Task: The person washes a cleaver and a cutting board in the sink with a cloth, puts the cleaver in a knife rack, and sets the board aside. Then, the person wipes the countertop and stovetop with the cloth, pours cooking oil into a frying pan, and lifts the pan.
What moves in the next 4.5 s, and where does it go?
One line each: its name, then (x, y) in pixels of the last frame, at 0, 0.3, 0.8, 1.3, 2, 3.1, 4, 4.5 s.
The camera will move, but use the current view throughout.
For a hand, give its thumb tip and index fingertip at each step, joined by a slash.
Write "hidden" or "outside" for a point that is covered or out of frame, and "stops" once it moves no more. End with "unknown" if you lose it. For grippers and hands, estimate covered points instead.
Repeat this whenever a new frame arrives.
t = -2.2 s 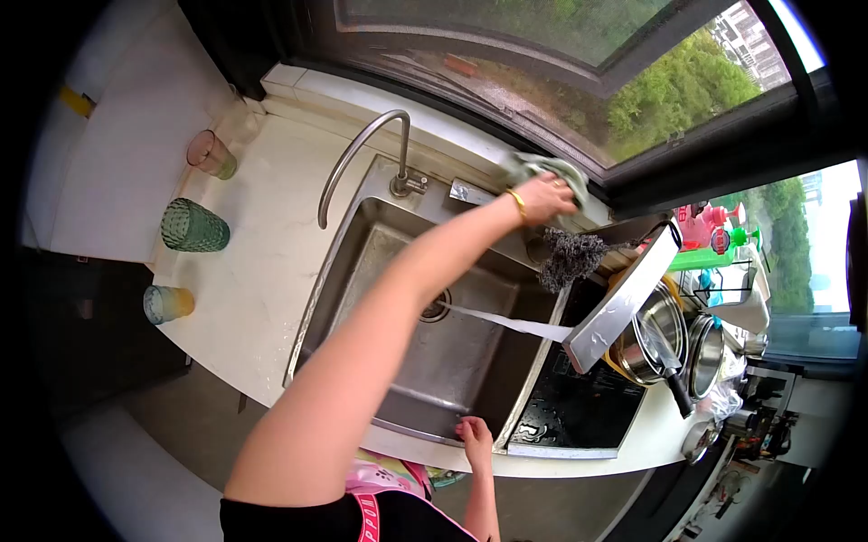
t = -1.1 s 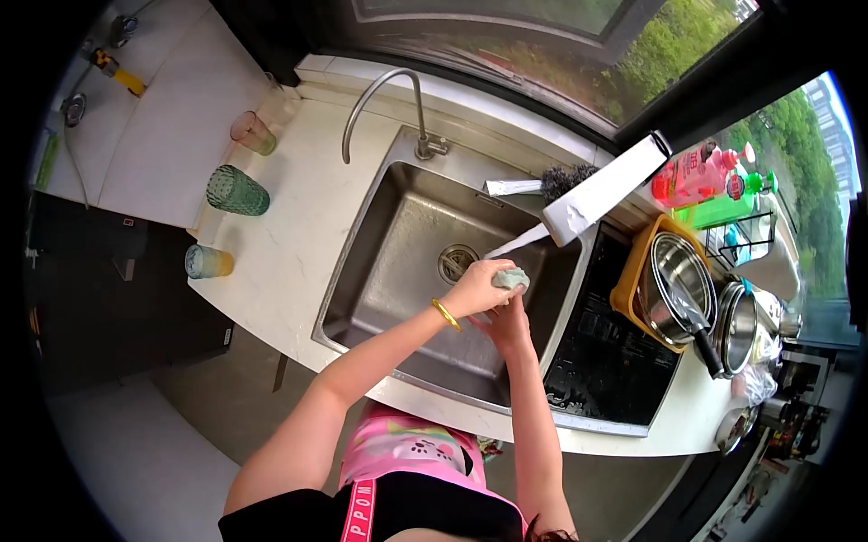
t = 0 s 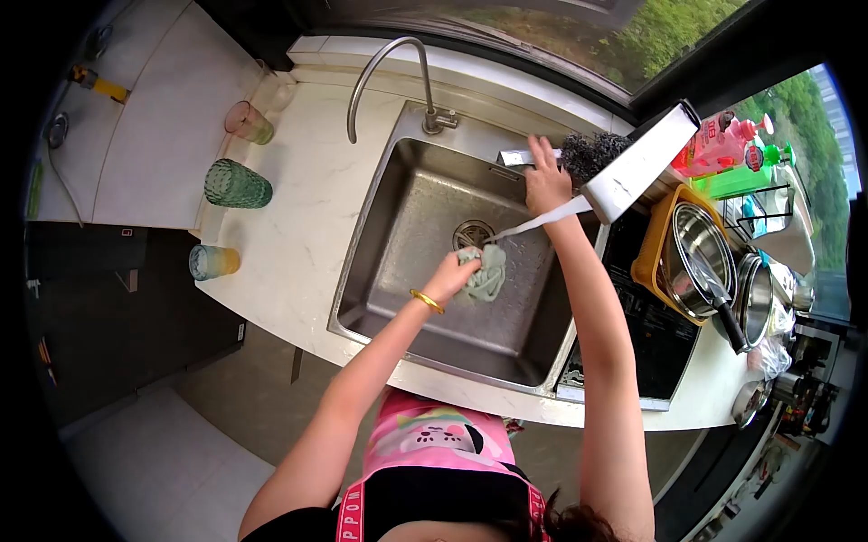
pale green cloth: (484, 271) (474, 285) (516, 265) (552, 229) (520, 244) (509, 222) (480, 226) (508, 224)
silver foil sheet: (523, 157) (509, 125) (479, 130) (545, 88) (573, 83) (572, 93) stops
left hand: (478, 262)/(486, 258) (458, 272)/(464, 272) (503, 262)/(501, 266) (536, 242)/(527, 237) (525, 236)/(516, 234) (516, 213)/(511, 210) (494, 207)/(508, 203) (538, 208)/(534, 208)
right hand: (530, 173)/(532, 169) (498, 124)/(492, 110) (502, 123)/(485, 103) (551, 107)/(542, 75) (534, 71)/(533, 68) (536, 147)/(531, 141) (505, 200)/(505, 202) (619, 185)/(623, 175)

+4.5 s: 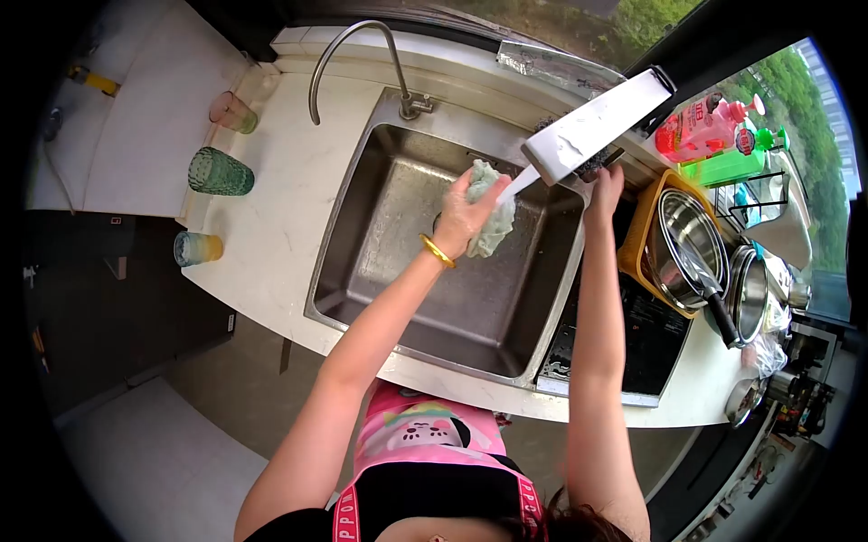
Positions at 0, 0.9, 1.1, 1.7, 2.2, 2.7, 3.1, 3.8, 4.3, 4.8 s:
pale green cloth: (490, 210) (406, 272) (388, 286) (424, 275) (663, 109) (599, 83) stops
metal sink strainer: (449, 228) (449, 228) (449, 228) (449, 228) (449, 228) (449, 228) (450, 213) (550, 388) (491, 378) (510, 403)
left hand: (503, 183)/(501, 183) (465, 295)/(466, 290) (391, 285)/(387, 283) (341, 273)/(346, 255) outside (380, 291)/(390, 270) (339, 317)/(346, 304) (409, 340)/(430, 312) (396, 311)/(412, 282) (395, 314)/(404, 275)
right hand: (600, 166)/(606, 157) (449, 292)/(436, 286) (406, 273)/(398, 274) (449, 341)/(460, 319) (711, 261)/(745, 239) (465, 297)/(465, 292) (443, 232)/(445, 230) (523, 402)/(538, 400) (492, 388)/(490, 385) (508, 408)/(506, 405)

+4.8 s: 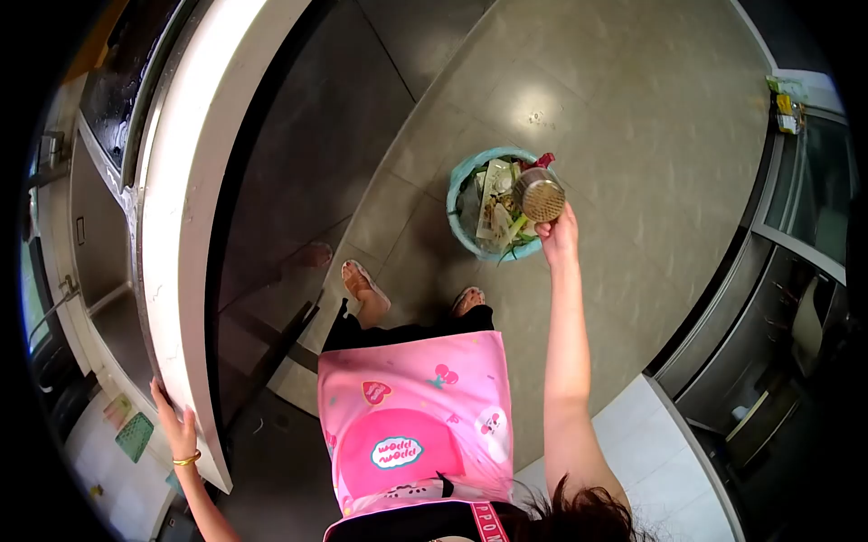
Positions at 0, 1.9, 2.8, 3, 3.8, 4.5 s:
metal sink strainer: (540, 195) (145, 275) (145, 275) (145, 275) hidden hidden
left hand: (183, 408)/(150, 379) (114, 458)/(105, 440) unknown
right hand: (552, 200)/(544, 203) (74, 342)/(73, 332) unknown

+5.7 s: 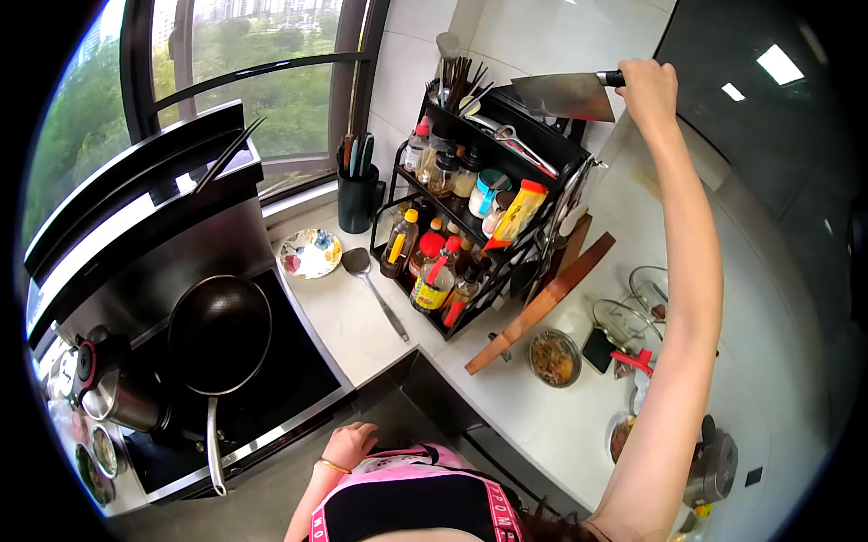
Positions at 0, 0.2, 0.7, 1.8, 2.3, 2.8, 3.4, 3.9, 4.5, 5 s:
black-handled cleaver: (567, 96) (565, 95) (570, 80) (534, 79) hidden hidden hidden hidden hidden hidden
left hand: (377, 443)/(376, 431) (400, 425)/(398, 413) (417, 402)/(414, 391) (403, 431)/(393, 421) (397, 459)/(393, 456) (427, 491)/(435, 480) (555, 529)/(558, 524) outside outside outside
right hand: (625, 87)/(631, 77) (619, 78)/(622, 67) (624, 66)/(624, 54) (531, 39)/(530, 42) (515, 72)/(517, 75) (585, 380)/(592, 377) outside outside outside outside

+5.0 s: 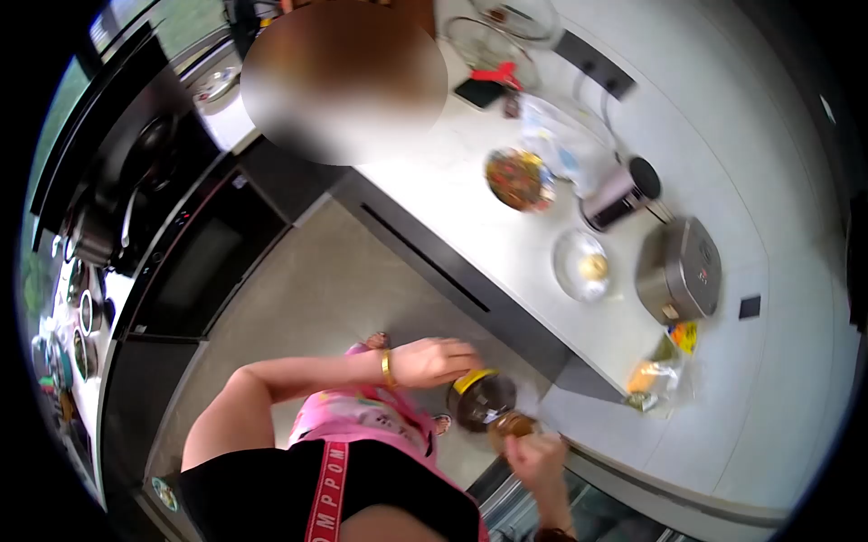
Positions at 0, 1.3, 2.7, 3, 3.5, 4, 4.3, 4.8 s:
large cooking oil bottle: (486, 404) (424, 110) (428, 143) (428, 143) (441, 151) (352, 129) (269, 150) (229, 127)
gold bottle cap: (515, 428) (436, 57) (366, 143) (311, 137) stops
left hand: (461, 373)/(478, 364) (432, 81)/(440, 62) (364, 160)/(362, 138) (368, 133)/(364, 120) (487, 115)/(474, 117) (326, 37)/(314, 54) (211, 95)/(198, 108) (167, 102)/(161, 116)
right hand: (508, 440)/(522, 455) (434, 149)/(470, 120) (453, 214)/(452, 222) (451, 209)/(449, 218) (470, 208)/(452, 214) (449, 174)/(422, 178) (352, 158)/(354, 168) (263, 103)/(297, 106)

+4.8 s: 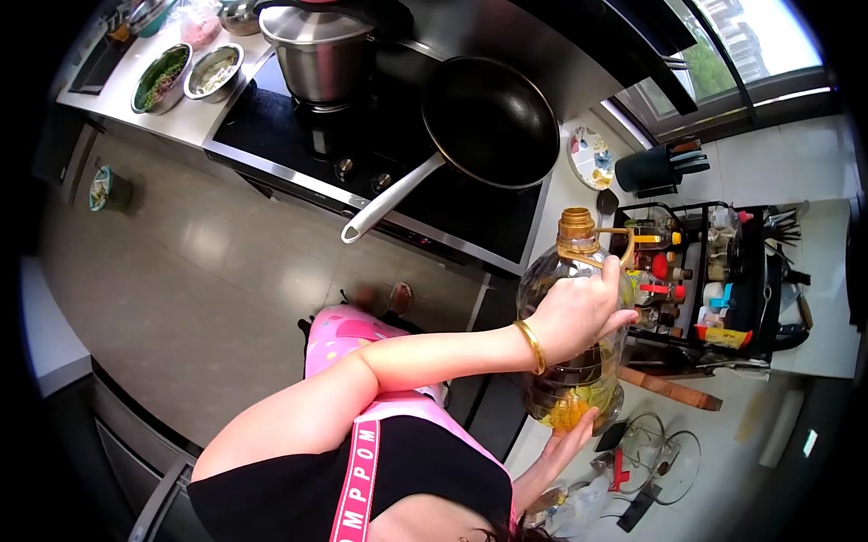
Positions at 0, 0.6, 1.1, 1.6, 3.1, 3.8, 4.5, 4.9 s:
large cooking oil bottle: (574, 332) (598, 283) (604, 270) (605, 275) (571, 224) (621, 245) (636, 460) (627, 455)
left hand: (632, 316)/(609, 264) (631, 222)/(598, 199) (625, 200)/(590, 185) (621, 203)/(586, 191) (646, 179)/(633, 166) (696, 304)/(699, 293) (643, 462)/(636, 458) (615, 481)/(616, 472)
right hand: (596, 412)/(591, 403) (642, 355)/(630, 355) (657, 334)/(644, 341) (659, 337)/(648, 341) (589, 323)/(578, 311) (525, 334)/(521, 314) (526, 425)/(520, 416) (531, 423)/(524, 415)

